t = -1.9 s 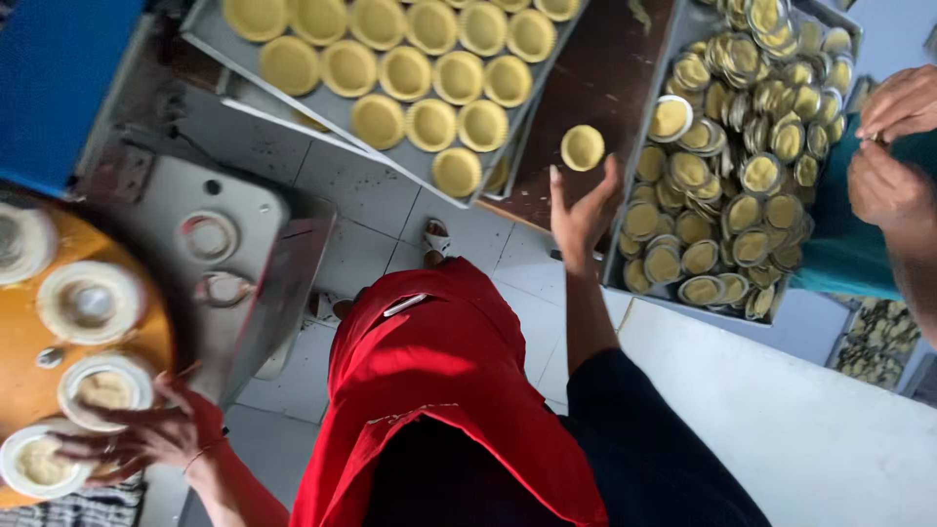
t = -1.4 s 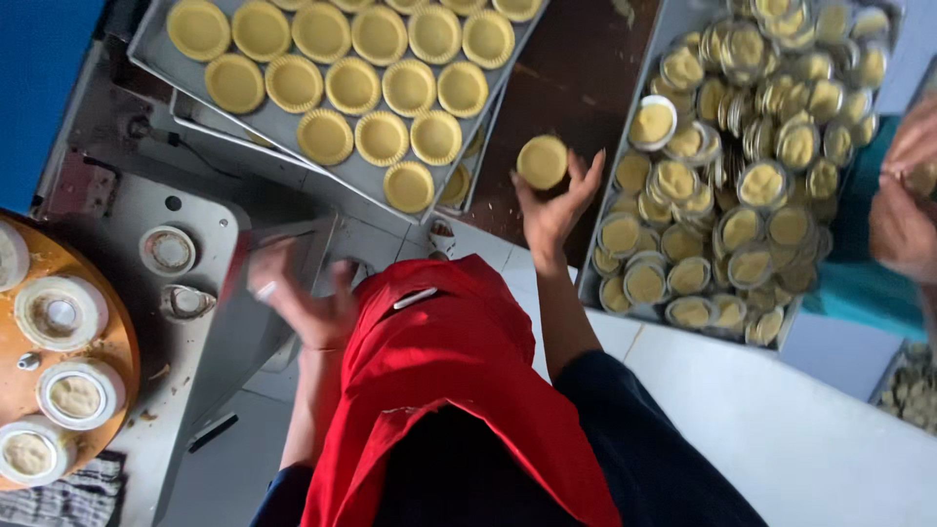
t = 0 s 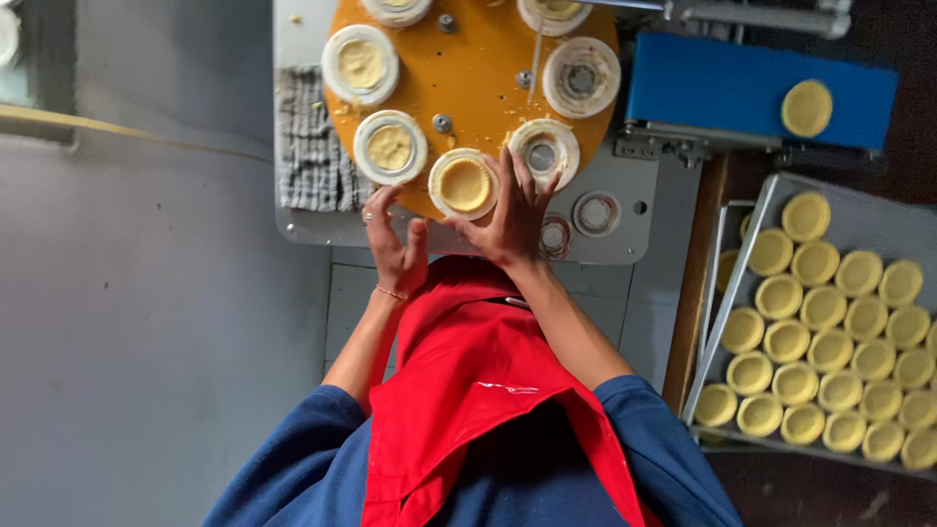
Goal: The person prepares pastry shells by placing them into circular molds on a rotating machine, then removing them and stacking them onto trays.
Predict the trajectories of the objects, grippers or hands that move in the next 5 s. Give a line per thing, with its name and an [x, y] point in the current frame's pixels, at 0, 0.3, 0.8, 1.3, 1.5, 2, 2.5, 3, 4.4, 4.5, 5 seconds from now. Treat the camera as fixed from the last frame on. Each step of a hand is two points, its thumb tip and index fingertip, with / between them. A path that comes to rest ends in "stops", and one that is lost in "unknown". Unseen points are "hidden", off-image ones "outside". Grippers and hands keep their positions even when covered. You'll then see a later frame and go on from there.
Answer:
yellow pastry shell: [464, 184] [297, 257] hidden hidden hidden hidden hidden hidden hidden hidden hidden
stack of metal tart tins with dough: hidden hidden hidden hidden hidden [752, 312] [800, 298] [820, 280] [603, 274] [526, 279] [362, 293]
left hand: [421, 222]/[398, 186] [405, 233]/[382, 233] [598, 274]/[590, 250] [645, 269]/[620, 245] [643, 263]/[615, 239] [625, 263]/[602, 238] [615, 262]/[592, 239] [613, 266]/[591, 242] [605, 296]/[588, 233] [540, 296]/[523, 248] [202, 337]/[176, 332]
right hand: [442, 220]/[504, 152] [410, 246]/[425, 176] [712, 272]/[742, 271] [815, 257]/[870, 261] [805, 252]/[866, 256] [756, 305]/[810, 297] [798, 292]/[827, 279] [842, 263]/[866, 263] [664, 279]/[624, 227] [552, 278]/[507, 248] [347, 302]/[309, 278]

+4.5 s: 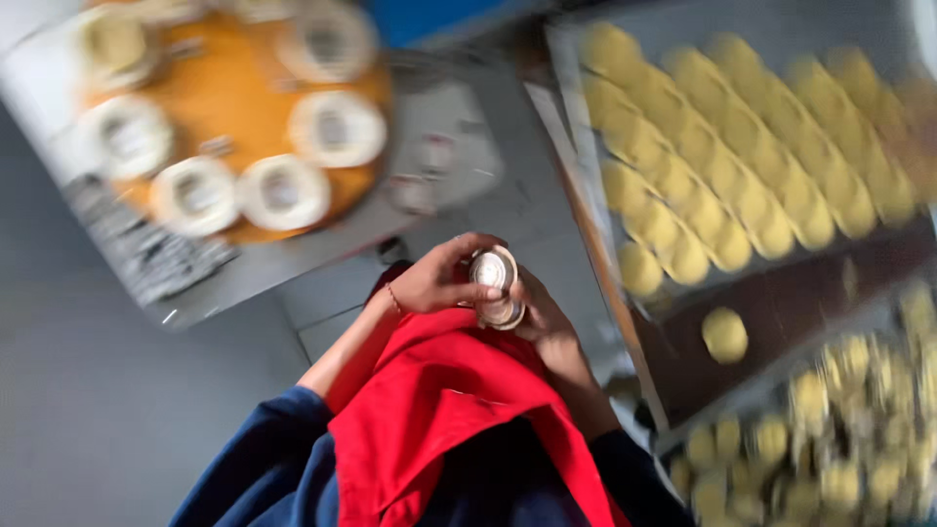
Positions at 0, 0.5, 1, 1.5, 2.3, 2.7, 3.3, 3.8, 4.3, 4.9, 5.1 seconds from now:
stack of metal tart tins with dough: [498, 287] [342, 229] [219, 196] [300, 196] [326, 131] [332, 124] stops
metal tart tin with dough: hidden [209, 190] [130, 130] [102, 37] [102, 37] [102, 37] [102, 37] [102, 37] [102, 37] [102, 37] hidden
yellow pastry shell: hidden hidden hidden hidden hidden hidden hidden [321, 26] outside [355, 130] [389, 166]
left hand: [497, 295]/[502, 248] [186, 194]/[166, 179] [119, 160]/[126, 126] [218, 197]/[177, 163] [237, 210]/[185, 177] [243, 210]/[190, 177] [310, 181]/[250, 148] [388, 146]/[334, 113] [382, 133]/[315, 106] [304, 120]/[338, 85] [401, 164]/[410, 127]
right hand: [518, 287]/[491, 247] [320, 215]/[301, 187] [167, 236]/[167, 167] [245, 225]/[236, 185] [274, 121]/[274, 94] [382, 72]/[382, 44] [325, 172]/[325, 117] [441, 25]/outside [439, 7]/outside [325, 149]/[396, 47] [480, 97]/[470, 64]

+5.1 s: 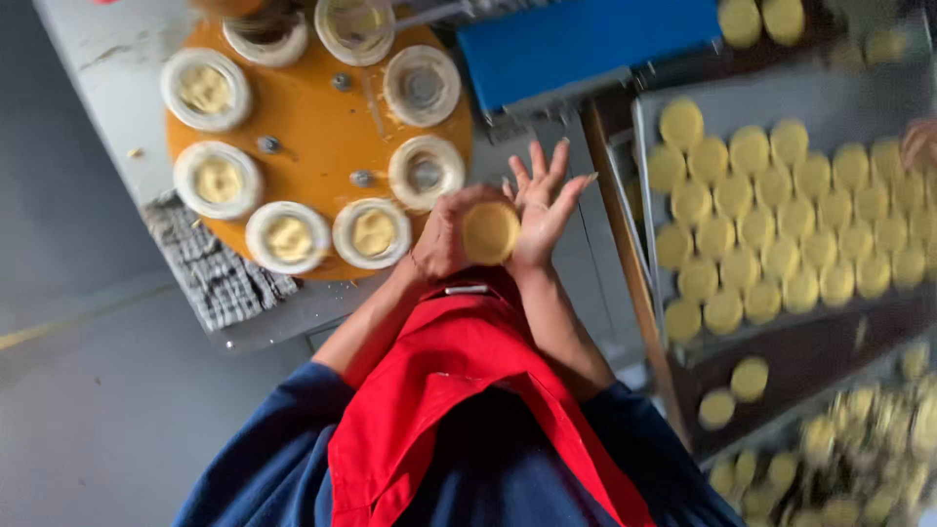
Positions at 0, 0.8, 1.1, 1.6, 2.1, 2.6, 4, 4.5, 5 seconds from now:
yellow pastry shell: [489, 231] [616, 268] [628, 242] [763, 155] hidden hidden hidden hidden hidden
yellow pastry shell: hidden [393, 28] [393, 28] [393, 28] [393, 28] [578, 61] [617, 203] hidden hidden
left hand: [509, 236]/[514, 198] [610, 262]/[638, 244] [613, 165]/[624, 152] [603, 219]/[601, 217] [574, 215]/[570, 207] [484, 214]/[475, 206] [533, 151]/[551, 158] [588, 195]/[595, 195] [548, 199]/[561, 195]
right hand: [587, 181]/[567, 140] [689, 277]/[654, 223] [687, 217]/[636, 208] [776, 84]/[779, 78] [680, 101]/[723, 67] [550, 80]/[633, 26] [653, 175]/[627, 174] [820, 62]/[806, 71] [564, 110]/[631, 32]

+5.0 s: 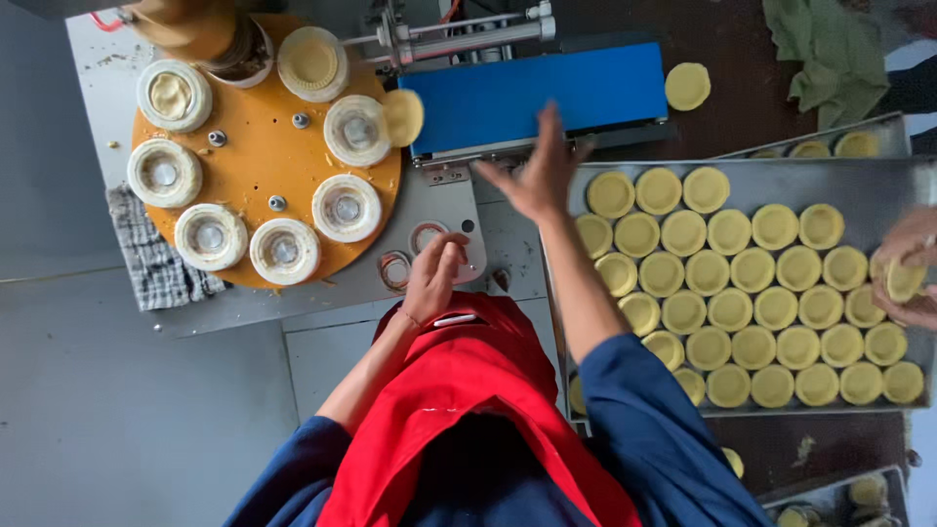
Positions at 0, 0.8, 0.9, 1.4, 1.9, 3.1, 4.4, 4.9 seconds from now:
yellow pastry shell: [401, 117] [373, 212] [391, 227] [489, 291] [522, 291] [749, 328] hidden hidden
small stack of tart tins with dough: hidden [609, 517] [609, 517] [609, 517] [609, 517] [609, 517] [609, 517] outside
left hand: [450, 244]/[468, 241] [332, 196]/[373, 162] [354, 209]/[406, 194] [447, 275]/[518, 275] [494, 272]/[540, 274] [542, 286]/[542, 285] [560, 433]/[569, 422] [667, 509]/[678, 487]
right hand: [475, 162]/[547, 99] [352, 250]/[426, 170] [370, 253]/[461, 194] [563, 312]/[558, 258] [577, 303]/[568, 258] [769, 319]/[773, 327] [583, 495]/[612, 503] [609, 475]/[691, 510]

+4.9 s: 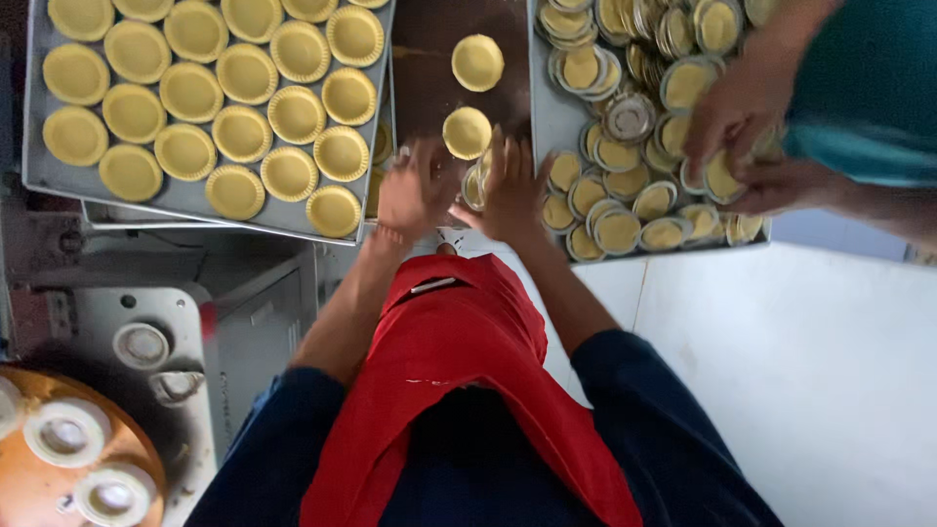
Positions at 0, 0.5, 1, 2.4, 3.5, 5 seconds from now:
yellow pastry shell: [467, 133] [474, 138] [493, 76] [233, 394] outside outside
yellow pastry shell: [477, 63] [477, 63] [495, 72] hidden outside outside
small stack of tart tins with dough: [477, 184] [472, 186] [473, 172] [280, 350] outside hidden
left hand: [461, 169]/[444, 147] [503, 166]/[468, 91] [497, 120]/[530, 28] [221, 398]/[226, 348] outside outside
right hand: [453, 213]/[499, 130] [455, 207]/[436, 196] [448, 210]/[437, 204] [409, 258]/[391, 231] [130, 482]/[138, 452] [218, 426]/[213, 405]

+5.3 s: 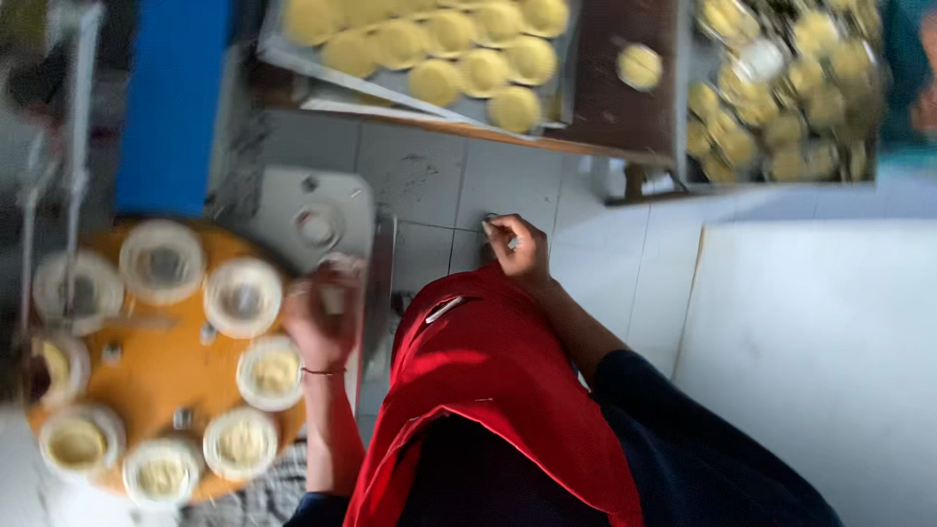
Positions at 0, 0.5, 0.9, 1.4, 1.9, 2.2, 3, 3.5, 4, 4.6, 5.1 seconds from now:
metal tart tin with dough: hidden hidden hidden [728, 122] [705, 149] [724, 145] [622, 149] [587, 156] [518, 203] [328, 376] [158, 493]
metal tart tin with dough: [638, 66] [638, 66] [638, 66] [638, 66] [638, 66] [638, 66] [638, 66] [618, 90] [597, 45] [464, 271] [261, 480]
metal tart tin with dough: hidden hidden hidden [594, 37] [594, 37] [594, 37] [594, 37] [594, 37] [590, 41] [468, 263] [275, 464]
left hand: [362, 271]/[343, 278] [622, 183]/[603, 147] [693, 128]/[722, 77] [705, 146]/[715, 106] [697, 154]/[699, 120] [744, 126]/[719, 128] [631, 139]/[620, 154] [607, 157]/[582, 155] [547, 190]/[513, 188] [323, 363]/[311, 370] [147, 487]/[109, 498]
right hand: [483, 229]/[486, 225] [693, 168]/[723, 125] [722, 149]/[756, 115] [719, 177]/[780, 143] [701, 171]/[741, 140] [744, 138]/[737, 140] [716, 152]/[712, 94] [614, 103]/[636, 43] [593, 60]/[594, 17] [444, 293]/[428, 274] [248, 526]/[198, 523]

